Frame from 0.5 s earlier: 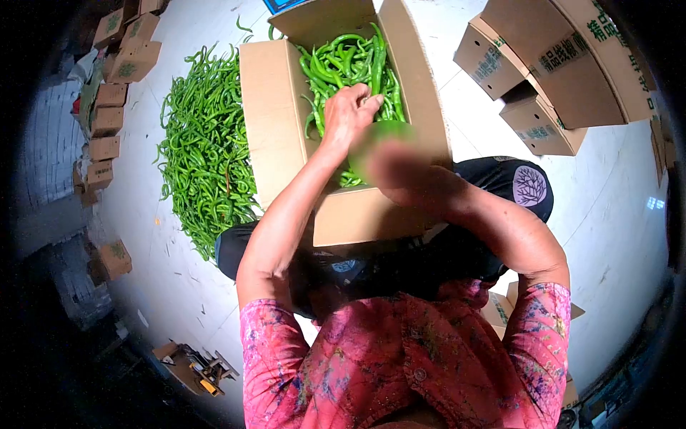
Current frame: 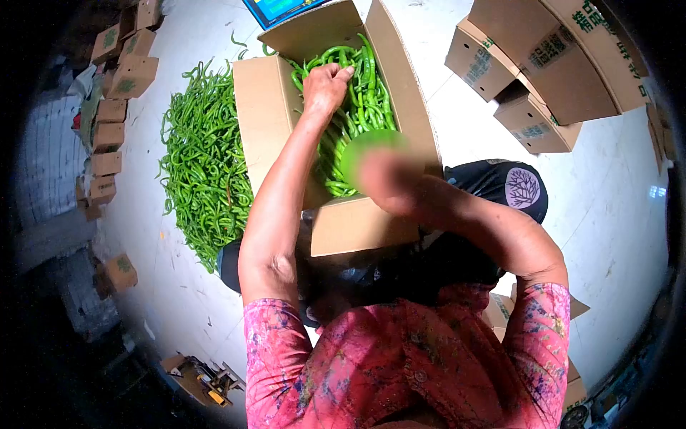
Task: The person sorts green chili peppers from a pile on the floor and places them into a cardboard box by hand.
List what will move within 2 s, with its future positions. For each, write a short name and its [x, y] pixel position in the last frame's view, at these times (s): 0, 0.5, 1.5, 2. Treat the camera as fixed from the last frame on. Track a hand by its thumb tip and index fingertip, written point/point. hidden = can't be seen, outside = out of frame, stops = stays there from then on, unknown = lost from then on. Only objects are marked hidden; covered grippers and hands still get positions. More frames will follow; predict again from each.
left hand: [351, 71]/[341, 83] [361, 66]/[357, 62] [317, 74]/[313, 88] [343, 67]/[331, 76]
right hand: [369, 173]/[362, 173] [365, 184]/[367, 177] [365, 172]/[363, 156] [360, 166]/[361, 153]

